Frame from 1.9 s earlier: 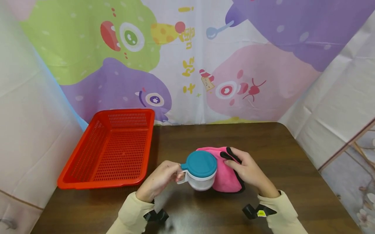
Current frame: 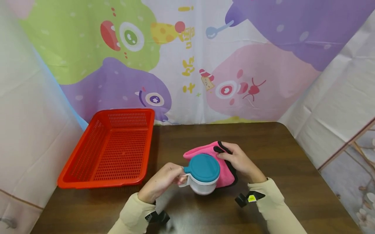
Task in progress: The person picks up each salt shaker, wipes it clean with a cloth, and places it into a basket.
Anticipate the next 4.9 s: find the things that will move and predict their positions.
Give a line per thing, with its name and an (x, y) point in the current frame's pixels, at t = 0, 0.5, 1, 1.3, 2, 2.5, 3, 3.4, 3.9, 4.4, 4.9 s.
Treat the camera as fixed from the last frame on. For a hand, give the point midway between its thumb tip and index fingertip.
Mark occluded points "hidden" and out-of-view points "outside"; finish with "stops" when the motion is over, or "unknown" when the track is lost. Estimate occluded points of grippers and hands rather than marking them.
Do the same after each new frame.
salt shaker with teal lid: (203, 174) (206, 178) (207, 180) (207, 181) (209, 184) (209, 184) (204, 178) (202, 175) (200, 173) (198, 170) (197, 170)
pink cloth with black trim: (217, 159) (205, 154) (200, 157) (197, 158) (196, 162) (195, 162) (199, 155) (210, 154) (219, 166) (222, 170) (219, 163)
right hand: (212, 151) (208, 152) (204, 153) (201, 155) (197, 158) (196, 158) (200, 153) (205, 148) (212, 150) (217, 154) (212, 154)

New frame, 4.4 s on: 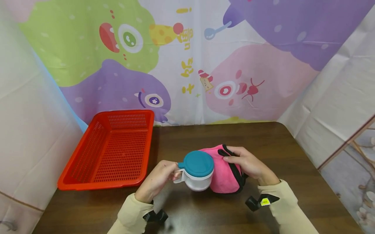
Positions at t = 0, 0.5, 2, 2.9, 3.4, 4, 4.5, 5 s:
salt shaker with teal lid: (198, 170) (197, 170) (203, 179) (202, 177) (200, 175) (197, 172) (193, 168) (192, 167)
pink cloth with black trim: (221, 170) (218, 163) (191, 157) (195, 155) (202, 154) (216, 167) (216, 172) (217, 173)
right hand: (217, 154) (211, 154) (189, 154) (196, 151) (202, 151) (208, 154) (211, 159) (212, 162)

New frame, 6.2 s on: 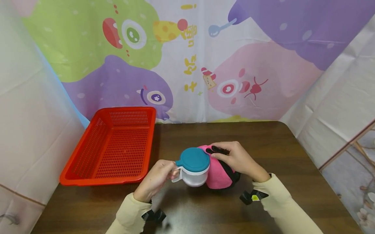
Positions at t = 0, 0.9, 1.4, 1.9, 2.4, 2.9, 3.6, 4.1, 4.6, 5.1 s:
salt shaker with teal lid: (194, 167) (199, 171) (202, 174) (201, 174) (198, 171) (196, 167) (195, 164) (196, 165) (196, 165) (196, 169)
pink cloth with black trim: (218, 168) (199, 149) (191, 154) (190, 154) (196, 152) (198, 148) (200, 146) (202, 147) (203, 147) (196, 147)
right hand: (208, 150) (197, 145) (189, 150) (191, 149) (197, 149) (200, 150) (201, 156) (195, 163) (189, 163) (188, 160)

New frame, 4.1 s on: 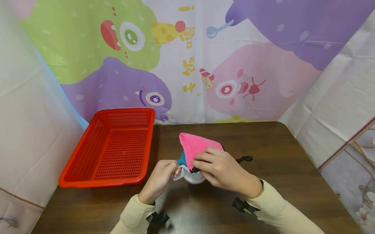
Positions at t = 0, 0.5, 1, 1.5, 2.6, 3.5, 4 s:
pink cloth with black trim: (201, 148) (201, 148) (194, 148) (196, 150) (203, 156) (196, 148) (192, 150)
right hand: (194, 164) (187, 164) (186, 160) (193, 154) (201, 157) (188, 163) (186, 159)

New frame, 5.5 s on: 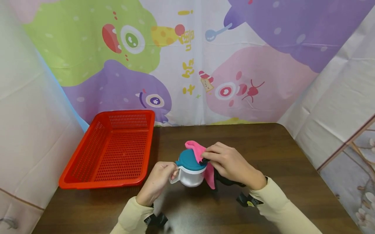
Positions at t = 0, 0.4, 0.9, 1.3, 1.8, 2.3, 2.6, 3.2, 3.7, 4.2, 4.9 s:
salt shaker with teal lid: (192, 168) (190, 165) (191, 166) (192, 168) (193, 169) (194, 167) (193, 166) (190, 165) (187, 162) (184, 159) (178, 155)
pink cloth with black trim: (203, 158) (200, 153) (197, 150) (195, 148) (192, 148) (202, 152) (206, 155) (210, 160) (213, 160) (219, 160) (226, 163)
left hand: (174, 169) (173, 166) (175, 168) (176, 170) (177, 170) (175, 170) (175, 169) (172, 168) (169, 167) (167, 166) (162, 165)
right hand: (202, 157) (198, 159) (189, 164) (185, 161) (190, 153) (196, 145) (198, 144) (202, 142) (209, 140) (216, 140) (227, 143)

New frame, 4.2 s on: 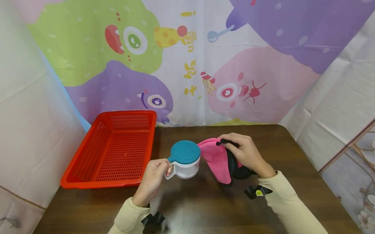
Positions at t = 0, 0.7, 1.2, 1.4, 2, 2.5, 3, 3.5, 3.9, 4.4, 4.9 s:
salt shaker with teal lid: (185, 159) (180, 156) (175, 155) (173, 155) (169, 154) (167, 153) (161, 152) (159, 151) (157, 150) (151, 148) (145, 146)
pink cloth with black trim: (221, 161) (227, 164) (234, 174) (235, 174) (239, 171) (244, 171) (245, 171) (247, 173) stops
left hand: (168, 166) (163, 165) (158, 165) (157, 165) (153, 164) (151, 163) (145, 162) (143, 162) (140, 161) (136, 159) (130, 156)
right hand: (218, 141) (228, 144) (234, 152) (234, 153) (239, 148) (242, 147) (246, 148) (250, 151) (252, 153) (255, 156) (257, 158)

